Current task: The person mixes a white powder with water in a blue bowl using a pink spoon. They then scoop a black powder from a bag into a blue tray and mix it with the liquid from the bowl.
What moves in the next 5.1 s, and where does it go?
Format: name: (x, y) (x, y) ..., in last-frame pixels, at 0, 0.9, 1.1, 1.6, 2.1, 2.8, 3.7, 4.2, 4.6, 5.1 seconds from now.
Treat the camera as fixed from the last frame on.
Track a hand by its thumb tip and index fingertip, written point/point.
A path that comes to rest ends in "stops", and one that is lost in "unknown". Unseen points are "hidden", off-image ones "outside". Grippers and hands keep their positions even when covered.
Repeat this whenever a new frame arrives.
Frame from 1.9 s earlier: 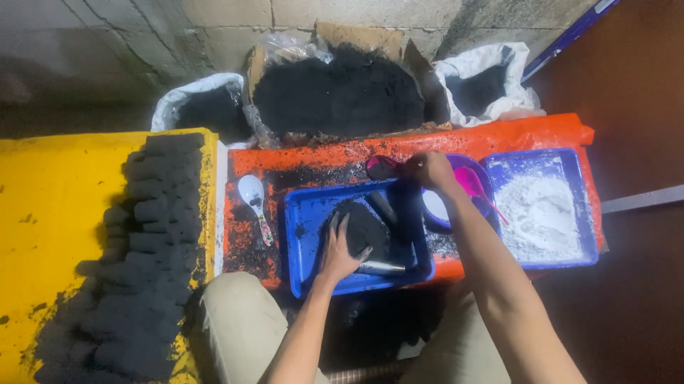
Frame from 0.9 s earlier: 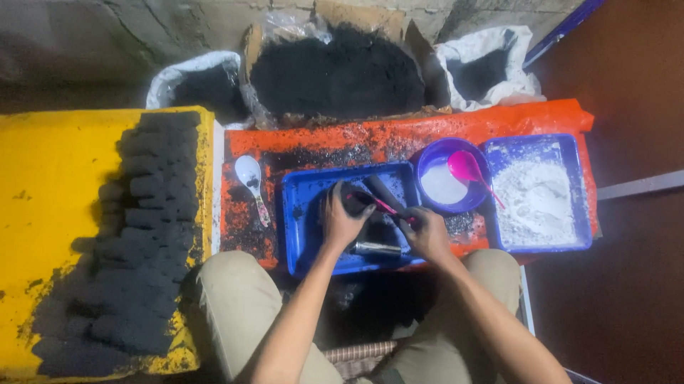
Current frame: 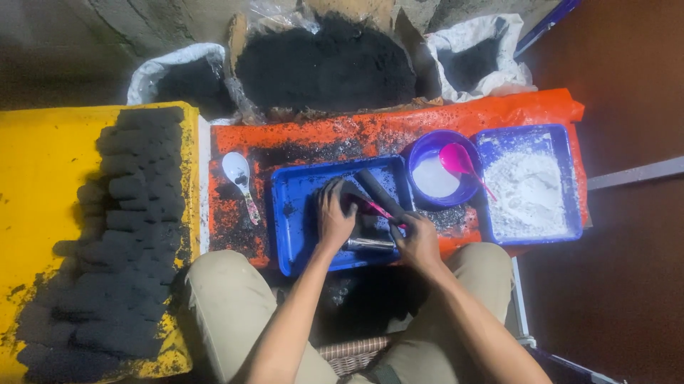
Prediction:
powder-stained pink scoop: (366, 202) (383, 146) (394, 137) (399, 141) stops
blue-purple plastic bowl: (445, 170) (445, 170) (445, 170) (445, 168) (453, 171) (419, 182) (376, 173) (365, 175) (360, 175) (355, 177)
bright pink spoon: (462, 164) (462, 164) (461, 163) (459, 160) (465, 173) (432, 190) (391, 173) (376, 179) (364, 186) (358, 189)
left hand: (358, 202)/(343, 182) (361, 221)/(341, 189) (360, 220)/(343, 189) (357, 213)/(342, 187) (358, 225)/(358, 199) (354, 235)/(350, 222) (313, 215)/(309, 204) (320, 205)/(312, 201) (358, 233)/(353, 232) (365, 239)/(361, 235)
right hand: (389, 227)/(391, 227) (409, 164)/(410, 161) (423, 138)/(419, 135) (476, 171)/(481, 167) (489, 179)/(492, 174) (460, 186)/(461, 185) (415, 173)/(416, 174) (401, 176)/(404, 177) (396, 177)/(401, 178) (395, 183)/(399, 184)

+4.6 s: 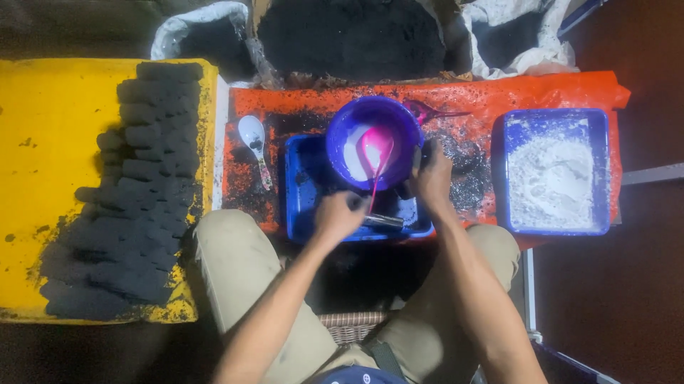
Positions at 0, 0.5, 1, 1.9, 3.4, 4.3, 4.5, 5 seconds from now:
blue-purple plastic bowl: (375, 143) (368, 145) (369, 148) (367, 153) (439, 131) (472, 130) (463, 129) (469, 138)
bright pink spoon: (377, 155) (372, 159) (381, 159) (380, 161) (434, 144) (457, 142) (448, 140) (457, 147)
left hand: (368, 203)/(363, 203) (375, 212)/(371, 208) (384, 217)/(380, 214) (385, 220)/(383, 217) (444, 201)/(434, 200) (343, 248)/(344, 237) (345, 240)/(348, 229) (321, 203)/(327, 196)
right hand: (412, 149)/(418, 151) (411, 155)/(415, 156) (417, 158)/(421, 158) (419, 160)/(424, 163) (470, 154)/(471, 157) (497, 149)/(502, 154) (490, 150)/(496, 152) (497, 153)/(502, 155)

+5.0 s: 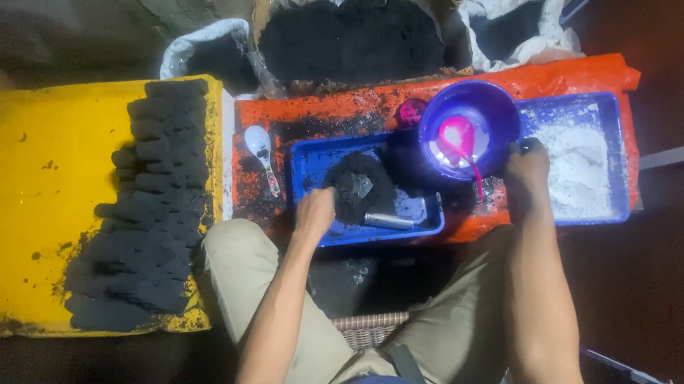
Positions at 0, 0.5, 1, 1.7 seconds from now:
left hand: (327, 206)/(333, 199) (324, 198)/(328, 196) (309, 189)/(314, 191) (318, 186)/(314, 199)
right hand: (501, 144)/(506, 146) (510, 153)/(521, 152) (510, 149)/(519, 150) (520, 144)/(522, 147)

